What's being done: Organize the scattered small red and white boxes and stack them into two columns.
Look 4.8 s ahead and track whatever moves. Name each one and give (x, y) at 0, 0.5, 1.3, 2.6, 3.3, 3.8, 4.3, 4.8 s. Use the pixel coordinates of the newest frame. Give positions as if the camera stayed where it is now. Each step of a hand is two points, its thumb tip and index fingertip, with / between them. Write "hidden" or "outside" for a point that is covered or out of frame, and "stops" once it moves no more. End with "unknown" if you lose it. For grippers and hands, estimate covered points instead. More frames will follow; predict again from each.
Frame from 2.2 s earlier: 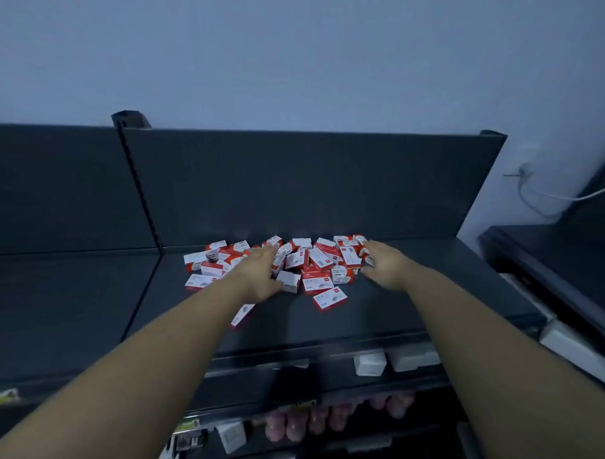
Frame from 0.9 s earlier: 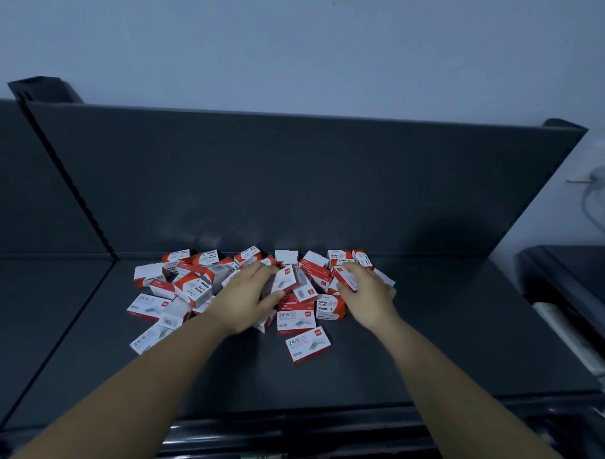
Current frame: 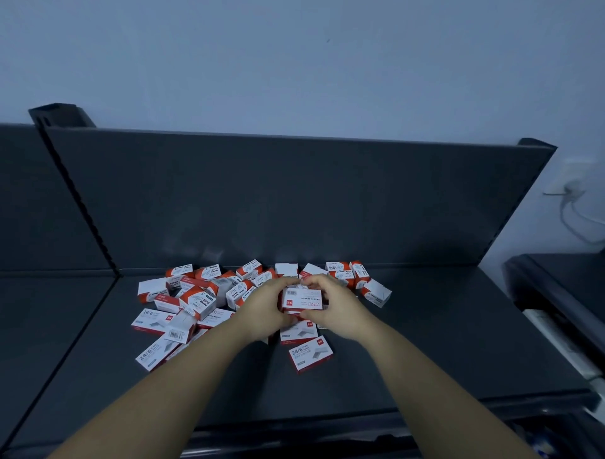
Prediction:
red and white staple boxes, stack 1: (302, 299) (283, 294) (282, 281) (283, 275) (105, 284) outside outside outside
red and white staple boxes, stack 2: (313, 272) (314, 276) (324, 274) (327, 282) (163, 277) outside outside outside
left hand: (299, 316)/(303, 282) (278, 309)/(281, 283) (284, 293)/(275, 280) (285, 288)/(279, 268) (113, 290)/(96, 276) outside outside outside
right hand: (301, 312)/(301, 282) (322, 282)/(325, 271) (329, 274)/(326, 265) (319, 286)/(321, 276) (155, 291)/(158, 277) outside outside outside

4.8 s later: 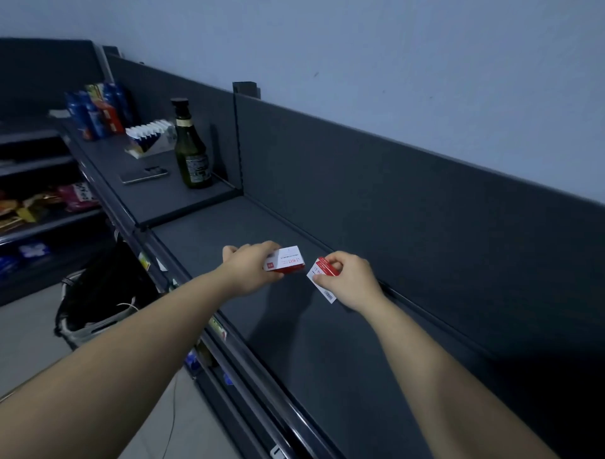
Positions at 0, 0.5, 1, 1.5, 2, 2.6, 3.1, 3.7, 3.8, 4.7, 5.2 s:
red and white staple boxes, stack 1: (285, 259) (273, 243) (265, 239) (261, 240) (269, 232) (269, 223) (261, 222) (261, 222) (261, 222) hidden hidden
red and white staple boxes, stack 2: (323, 277) (288, 247) (259, 241) (267, 240) (267, 228) (263, 219) (264, 224) (267, 232) (267, 232) hidden hidden
left hand: (282, 267)/(281, 248) (265, 248)/(269, 236) (255, 241)/(264, 231) (254, 240)/(263, 231) (260, 231)/(273, 222) (269, 223)/(281, 211) (295, 237)/(314, 224) (348, 319)/(379, 289) (360, 341)/(393, 308) outside/(584, 435) outside
right hand: (315, 278)/(320, 268) (288, 253)/(293, 245) (265, 249)/(278, 238) (278, 245)/(286, 244) (272, 242)/(292, 230) (271, 235)/(290, 223) (315, 256)/(341, 245) (387, 357)/(429, 339) (402, 381)/(451, 363) outside outside

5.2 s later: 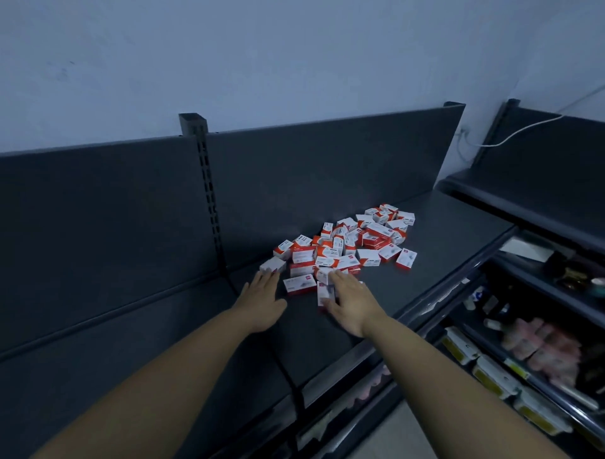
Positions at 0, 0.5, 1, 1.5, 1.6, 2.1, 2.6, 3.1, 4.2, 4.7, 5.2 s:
red and white staple boxes, stack 3: (300, 284) (300, 284) (308, 282) (302, 293) (302, 294) (323, 290) (317, 294) (308, 303) (298, 306) (301, 303) (262, 322)
red and white staple boxes, stack 4: (360, 291) (365, 286) (369, 282) (367, 282) (366, 282) (363, 282) (362, 285) (353, 302) (331, 302) (331, 301) (303, 303)
left hand: (282, 299)/(276, 267) (323, 313)/(313, 282) (317, 301)/(305, 272) (308, 302)/(297, 282) (310, 302)/(299, 283) (330, 294)/(314, 281) (317, 301)/(307, 282) (314, 311)/(303, 283) (299, 313)/(293, 289) (302, 306)/(297, 292) (263, 323)/(251, 308)
right hand: (322, 296)/(329, 270) (346, 300)/(347, 279) (360, 295)/(359, 263) (344, 299)/(343, 270) (343, 300)/(345, 270) (358, 296)/(361, 268) (357, 301)/(357, 267) (351, 311)/(329, 278) (334, 309)/(314, 291) (331, 313)/(320, 291) (302, 314)/(295, 300)

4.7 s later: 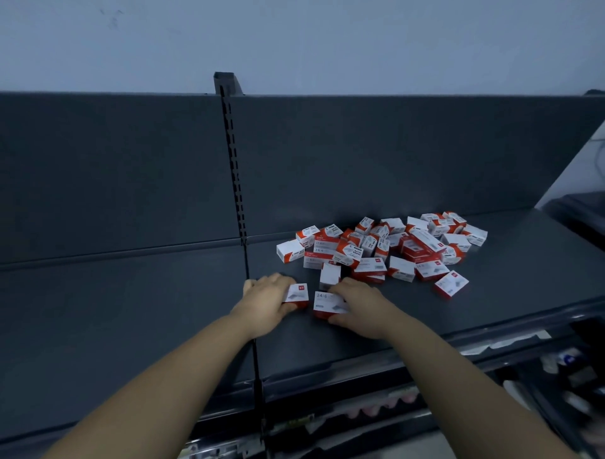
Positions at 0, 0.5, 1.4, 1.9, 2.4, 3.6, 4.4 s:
red and white staple boxes, stack 3: (296, 295) (243, 303) outside outside outside outside outside
red and white staple boxes, stack 4: (330, 305) (293, 296) (41, 344) outside outside outside outside
left hand: (298, 299)/(299, 283) (246, 302)/(242, 284) outside outside outside outside outside
right hand: (327, 317)/(325, 290) (291, 307)/(291, 290) (58, 349)/(70, 327) outside outside outside outside

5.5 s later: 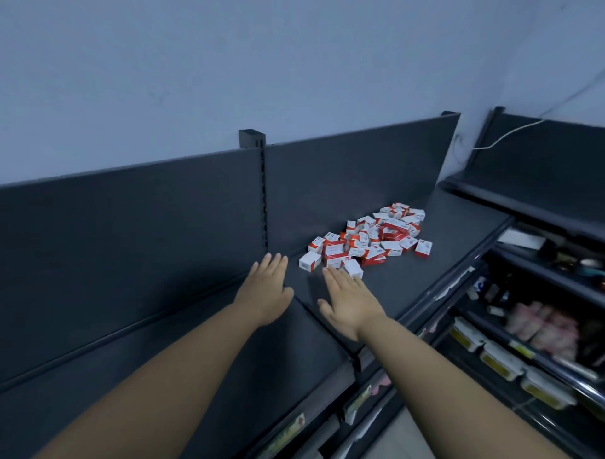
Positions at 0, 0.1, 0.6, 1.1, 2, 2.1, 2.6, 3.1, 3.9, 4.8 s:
red and white staple boxes, stack 5: (374, 255) (374, 255) (374, 255) (374, 255) (368, 257) (372, 260) (394, 263) (399, 261) (389, 260) (389, 260)
red and white staple boxes, stack 6: (423, 248) (423, 248) (423, 248) (423, 248) (423, 248) (423, 248) (423, 248) (420, 251) (414, 257) (419, 252)
left hand: (285, 284)/(284, 252) (296, 285)/(295, 254) (354, 275)/(347, 248) (388, 270)/(374, 244) (345, 272)/(355, 251) (357, 262)/(358, 250) (399, 269)/(389, 258) (400, 268)/(395, 256) (389, 266)/(383, 255) (390, 266)/(381, 254)
right hand: (319, 296)/(325, 264) (325, 299)/(332, 269) (377, 279)/(379, 253) (401, 267)/(397, 245) (373, 262)/(366, 248) (377, 265)/(370, 253) (399, 270)/(384, 261) (433, 252)/(414, 248) (411, 242)/(399, 237) (421, 250)/(407, 242)

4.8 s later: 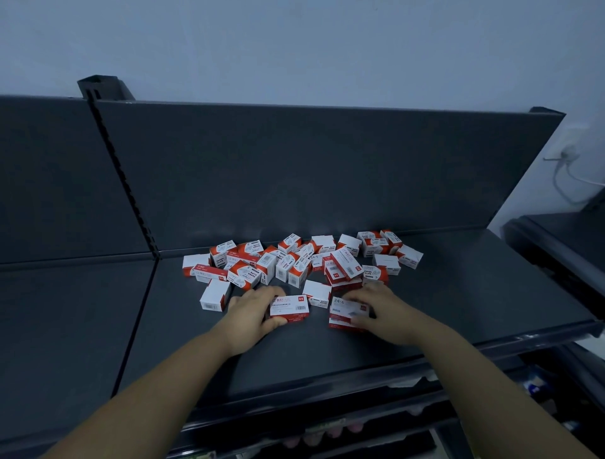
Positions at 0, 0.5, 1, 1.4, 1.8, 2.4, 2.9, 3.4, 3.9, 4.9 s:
red and white staple boxes, stack 5: (289, 308) (291, 308) (254, 291) (204, 297) (129, 308) outside outside outside outside outside
red and white staple boxes, stack 6: (349, 313) (345, 314) (305, 302) (259, 304) (203, 310) (2, 339) outside outside outside outside
left hand: (285, 316)/(287, 294) (287, 315)/(289, 290) (253, 296)/(257, 275) (204, 300)/(208, 278) (132, 314)/(134, 291) outside outside outside outside outside
right hand: (349, 313)/(341, 291) (342, 328)/(344, 310) (300, 316)/(305, 298) (257, 320)/(267, 307) (203, 331)/(211, 314) outside/(11, 336) outside outside outside outside

